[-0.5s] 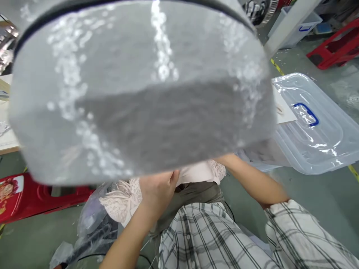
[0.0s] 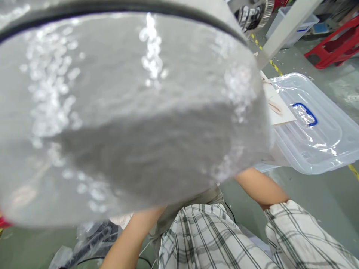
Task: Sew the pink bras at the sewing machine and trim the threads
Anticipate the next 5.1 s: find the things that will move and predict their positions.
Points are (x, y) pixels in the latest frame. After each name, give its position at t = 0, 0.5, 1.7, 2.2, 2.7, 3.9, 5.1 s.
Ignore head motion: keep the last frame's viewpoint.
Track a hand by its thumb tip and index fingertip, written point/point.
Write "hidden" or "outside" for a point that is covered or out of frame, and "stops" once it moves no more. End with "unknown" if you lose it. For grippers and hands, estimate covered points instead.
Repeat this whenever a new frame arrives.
pink lace bra: (195, 173) (195, 172) (200, 168) (197, 179) (195, 192) (197, 203) (197, 208)
left hand: (170, 168)/(171, 158) (172, 167)/(171, 160) (180, 168)/(180, 164) (172, 176)/(176, 171) (189, 197)/(191, 194) (188, 228)/(189, 228) (175, 184)/(173, 173)

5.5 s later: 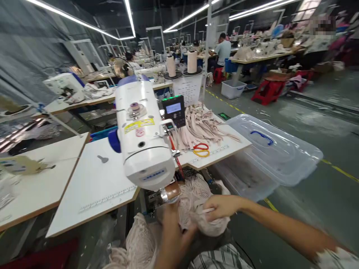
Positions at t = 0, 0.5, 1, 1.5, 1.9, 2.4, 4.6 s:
pink lace bra: (205, 213) (205, 236) (190, 242) (186, 242) (183, 234) (190, 225) (183, 209)
pink bra strap: hidden (193, 143) (200, 189) (179, 219) (184, 201) (182, 196) hidden
left hand: (188, 221)/(178, 204) (201, 217)/(194, 231) (179, 214)/(183, 218) (182, 221)/(181, 237) (177, 218)/(176, 233) (178, 217)/(178, 210) (170, 198)/(174, 197)
right hand: (198, 191)/(194, 180) (190, 142)/(193, 145) (187, 211)/(191, 209) (181, 215)/(178, 224) (184, 209)/(184, 211) (179, 199)/(177, 204) unknown

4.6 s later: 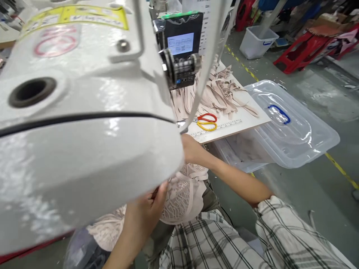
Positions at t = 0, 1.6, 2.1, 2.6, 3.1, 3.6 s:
pink lace bra: (181, 196) (189, 185) (191, 186) (190, 185) (178, 187) (174, 189)
left hand: (165, 182)/(170, 178) (184, 187)/(174, 172) (179, 185)/(177, 168) (178, 186)/(173, 171) (149, 178)/(156, 175) (144, 180)/(150, 186)

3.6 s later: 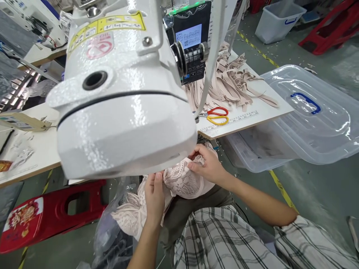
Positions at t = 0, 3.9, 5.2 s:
pink lace bra: (186, 179) (189, 194) (181, 188)
pink bra strap: hidden (176, 190) (174, 198)
left hand: (158, 171)/(164, 177) (188, 199)/(185, 194) (187, 200)/(189, 201)
right hand: (185, 164)/(191, 158) (198, 191)/(194, 188) (191, 196)/(192, 200)

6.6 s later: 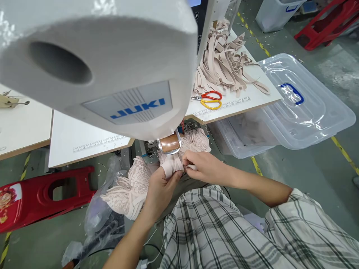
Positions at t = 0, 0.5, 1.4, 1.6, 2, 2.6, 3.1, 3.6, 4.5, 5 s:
pink lace bra: (174, 162) (175, 162) (176, 162) (175, 161) (175, 175) (164, 153) (165, 154) (169, 153) (176, 156) (182, 152)
pink bra strap: (169, 167) (168, 167) (168, 167) (167, 166) (183, 153) (173, 143) hidden hidden hidden hidden
left hand: (182, 170)/(183, 170) (183, 169)/(181, 171) (183, 167)/(180, 169) (183, 165)/(180, 169) (130, 192)/(145, 154) (170, 162)/(173, 146) (170, 161)/(172, 144) (167, 159)/(174, 144) (168, 159)/(172, 141) (170, 159)/(168, 138)
right hand: (188, 169)/(187, 168) (185, 167)/(184, 169) (183, 170)/(183, 171) (182, 167)/(184, 169) (181, 162)/(177, 161) (176, 143)/(183, 141) (176, 142)/(173, 143) (179, 139)/(174, 140) unknown

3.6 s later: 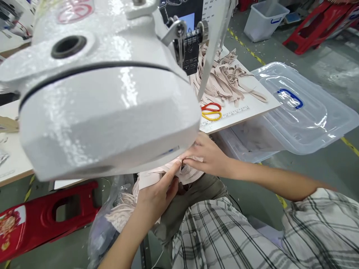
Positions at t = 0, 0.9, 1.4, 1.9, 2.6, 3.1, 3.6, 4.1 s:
pink lace bra: (174, 172) (182, 174) (187, 170) (192, 165) (184, 167) (187, 180) (188, 181) (187, 185)
pink bra strap: hidden hidden hidden hidden hidden (193, 159) (180, 176) (176, 182)
left hand: (172, 177)/(178, 162) (174, 178)/(176, 159) (176, 177)/(172, 155) (177, 175)/(176, 155) (174, 176)/(168, 158) (210, 204)/(193, 179) (185, 179)/(186, 194) (181, 185)/(183, 197)

